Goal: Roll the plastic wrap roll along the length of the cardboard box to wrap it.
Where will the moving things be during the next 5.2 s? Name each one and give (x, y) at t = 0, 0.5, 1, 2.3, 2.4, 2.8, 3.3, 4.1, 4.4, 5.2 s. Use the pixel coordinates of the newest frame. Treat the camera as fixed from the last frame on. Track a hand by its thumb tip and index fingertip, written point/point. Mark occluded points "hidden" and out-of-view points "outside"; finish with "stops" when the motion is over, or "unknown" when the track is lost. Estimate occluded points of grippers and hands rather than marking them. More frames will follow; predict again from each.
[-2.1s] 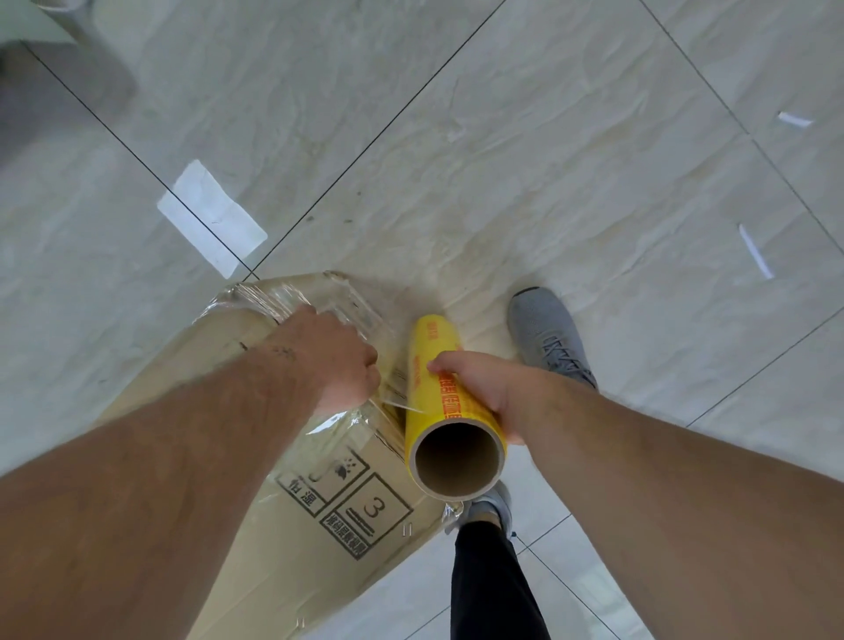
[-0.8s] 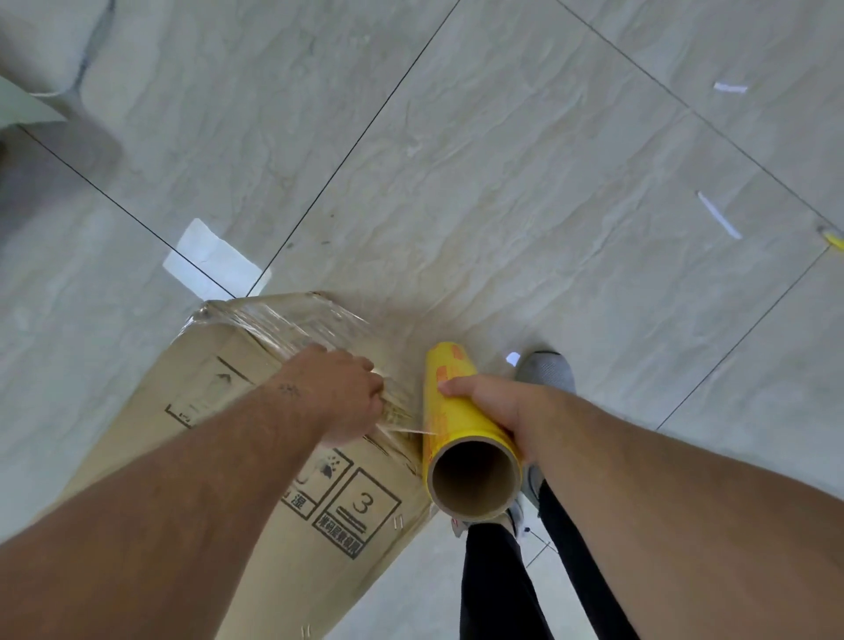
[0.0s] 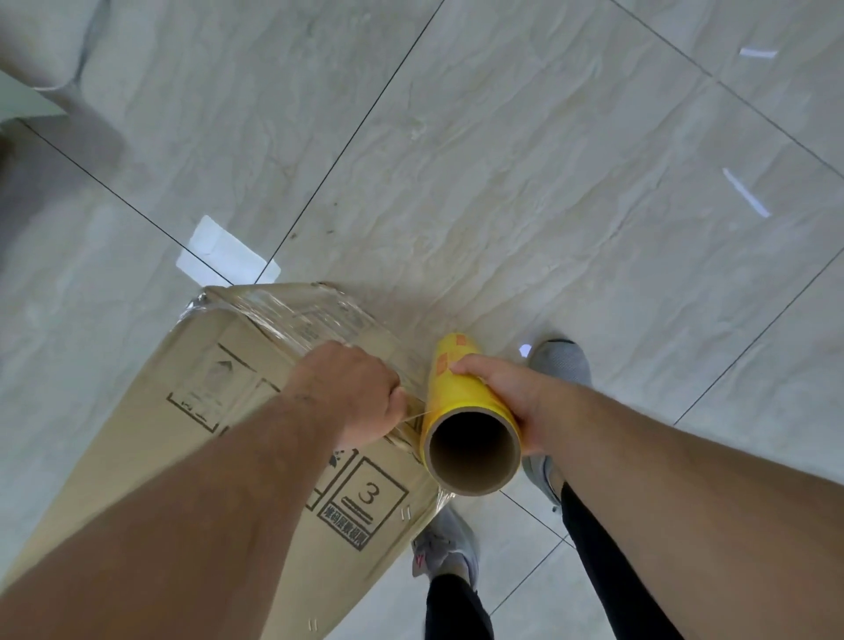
yellow plastic wrap roll: (463, 401) (495, 436) (512, 458) (435, 529) (436, 532) (435, 574) (408, 562) (385, 583) (391, 586) (367, 605)
left hand: (407, 379)/(374, 397) (427, 415)/(401, 422) (454, 427)/(444, 420) (476, 480)/(442, 450) (471, 490)/(451, 465) (462, 484)/(446, 473) (435, 495)/(433, 476) (383, 562)/(379, 562) (390, 561)/(384, 547) (375, 595)/(370, 572)
right hand: (445, 373)/(462, 404) (447, 393)/(479, 399) (491, 440)/(498, 452) (447, 502)/(438, 513) (445, 520)/(423, 534) (426, 537)/(438, 536) (424, 547)/(395, 557) (399, 563)/(404, 547) (400, 585)/(374, 573) (376, 609)/(351, 592)

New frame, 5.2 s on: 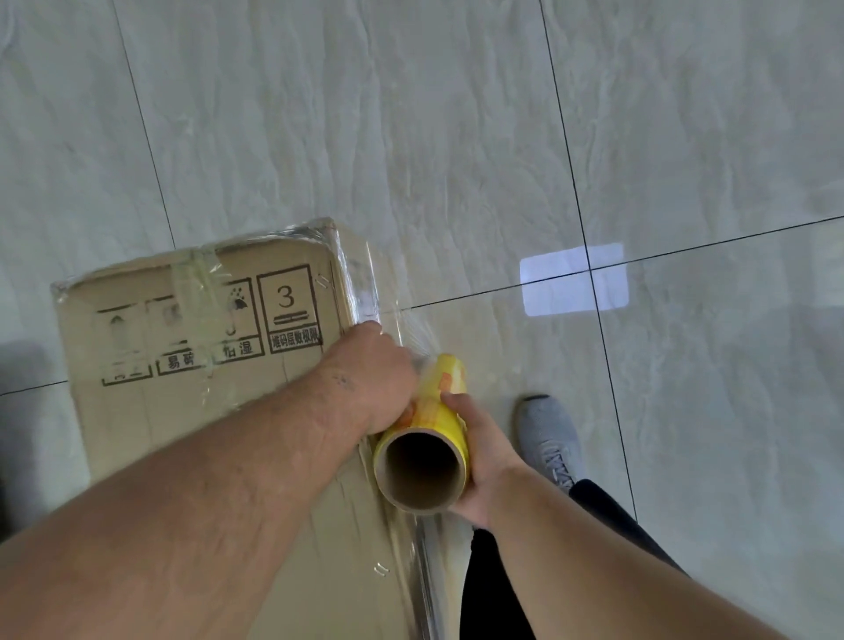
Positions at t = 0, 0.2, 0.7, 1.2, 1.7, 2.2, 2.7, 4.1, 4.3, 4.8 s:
yellow plastic wrap roll: (430, 420) (454, 463) (440, 476) (463, 515) (445, 512) (452, 543) (473, 550) (458, 555) (459, 557) (460, 593)
left hand: (404, 389)/(396, 386) (397, 395)/(399, 387) (374, 413)/(375, 407) (404, 454)/(415, 450) (395, 468)/(403, 464) (405, 490)/(408, 470) (429, 488)/(428, 469) (414, 494)/(417, 473) (412, 493)/(421, 468) (418, 514)/(423, 494)
right hand: (422, 402)/(422, 434) (418, 441)/(444, 447) (427, 450)/(437, 479) (419, 498)/(459, 486) (441, 494)/(434, 522) (425, 527)/(459, 506) (454, 531)/(470, 527) (458, 521)/(468, 533) (465, 548)/(444, 558) (424, 574)/(486, 528)

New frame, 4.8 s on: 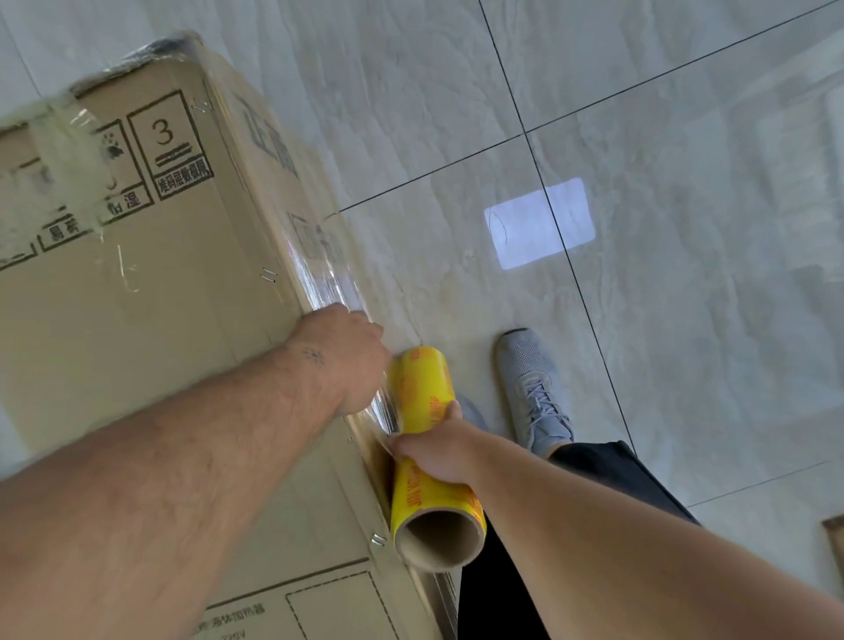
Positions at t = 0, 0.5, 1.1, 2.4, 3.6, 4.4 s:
yellow plastic wrap roll: (430, 449) (422, 419) (440, 474) (451, 502) (480, 553) (479, 570)
left hand: (367, 366)/(374, 357) (383, 387)/(380, 384) (386, 402)/(386, 396) (395, 467)/(398, 444) (406, 505)/(414, 499) (432, 546)/(433, 523)
right hand: (385, 429)/(452, 393) (430, 413)/(416, 433) (404, 450)/(447, 449) (446, 485)/(449, 511) (468, 550)/(470, 558) (474, 564)/(467, 571)

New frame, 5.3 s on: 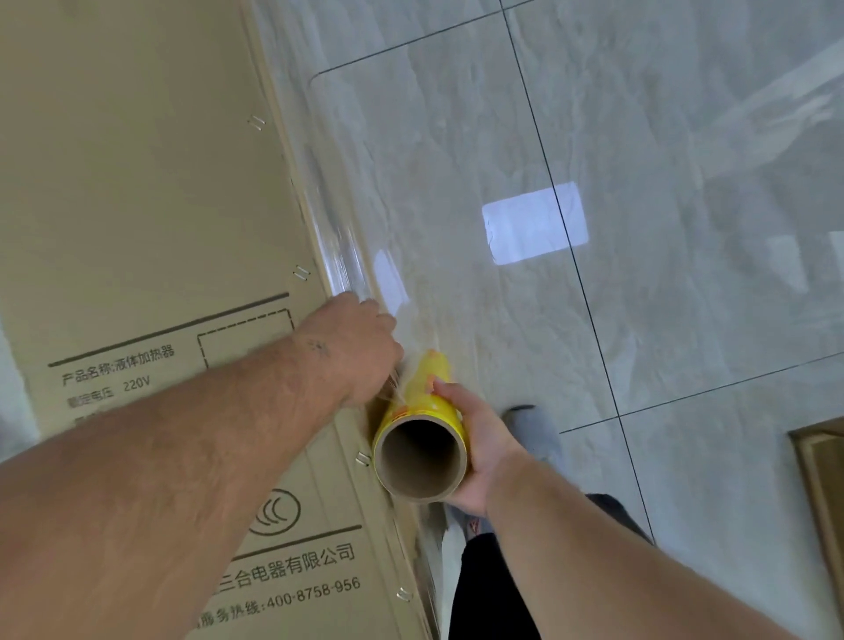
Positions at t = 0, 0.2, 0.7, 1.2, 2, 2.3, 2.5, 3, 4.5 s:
yellow plastic wrap roll: (423, 412) (452, 439) (435, 454) (465, 514) (467, 554) (459, 537) (458, 535) (457, 534) (476, 583)
left hand: (366, 362)/(384, 354) (377, 372)/(393, 368) (399, 416)/(388, 401) (397, 436)/(400, 418) (409, 473)/(403, 450) (395, 483)/(409, 469) (430, 485)/(417, 465) (427, 476)/(413, 460) (436, 554)/(438, 522)
right hand: (415, 392)/(409, 427) (417, 423)/(446, 430) (421, 422)/(431, 453) (414, 509)/(457, 484) (424, 547)/(458, 505) (436, 502)/(459, 518) (450, 522)/(446, 536) (450, 511)/(450, 535) (476, 550)/(481, 568)

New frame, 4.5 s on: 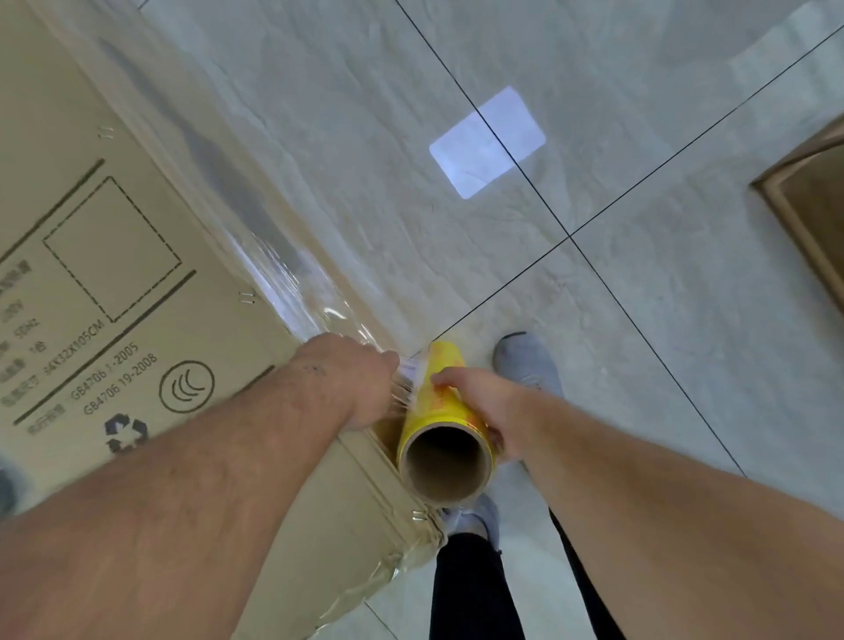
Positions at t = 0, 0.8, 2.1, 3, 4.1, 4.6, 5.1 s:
yellow plastic wrap roll: (444, 412) (473, 449) (490, 543) (414, 565) (372, 578) (330, 601) (336, 620)
left hand: (379, 385)/(383, 366) (389, 417)/(398, 395) (448, 467)/(416, 451) (438, 514)/(420, 511) (449, 507)/(435, 502) (420, 543)/(409, 529) (364, 581)/(370, 538)
right hand: (427, 376)/(453, 403) (458, 409)/(476, 428) (476, 519)/(498, 499) (435, 558)/(413, 532) (385, 576)/(383, 554) (365, 592)/(339, 578) (364, 611)/(329, 601)

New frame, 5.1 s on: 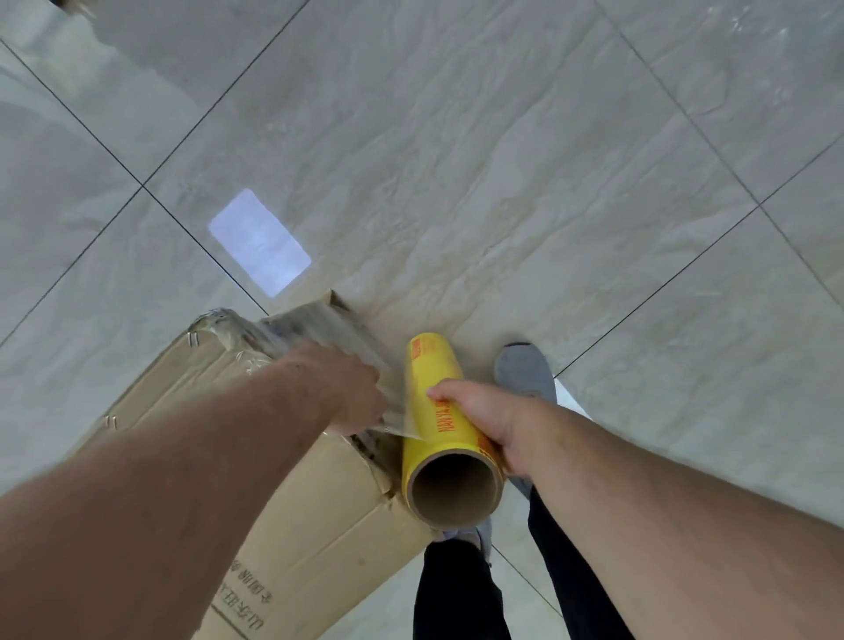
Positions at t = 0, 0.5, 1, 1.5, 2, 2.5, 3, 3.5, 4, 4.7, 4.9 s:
yellow plastic wrap roll: (443, 420) (430, 419) (468, 426) (460, 448) (464, 489) (470, 487) (436, 531) (436, 545) (381, 575) (363, 631) (341, 614)
left hand: (374, 394)/(363, 384) (362, 403)/(353, 393) (387, 398)/(373, 385) (382, 409)/(374, 383) (399, 431)/(381, 417) (416, 440)/(386, 442) (424, 450)/(396, 448) (438, 528)/(426, 499) (426, 533)/(408, 515) (435, 524)/(416, 521) (388, 543)/(387, 518)
right hand: (417, 392)/(438, 425) (392, 402)/(420, 430) (418, 427)/(471, 402) (448, 431)/(445, 461) (422, 455)/(488, 424) (462, 463)/(451, 493) (430, 494)/(477, 482) (438, 529)/(428, 536) (388, 540)/(437, 525) (362, 612)/(370, 591) (352, 581)/(352, 583)

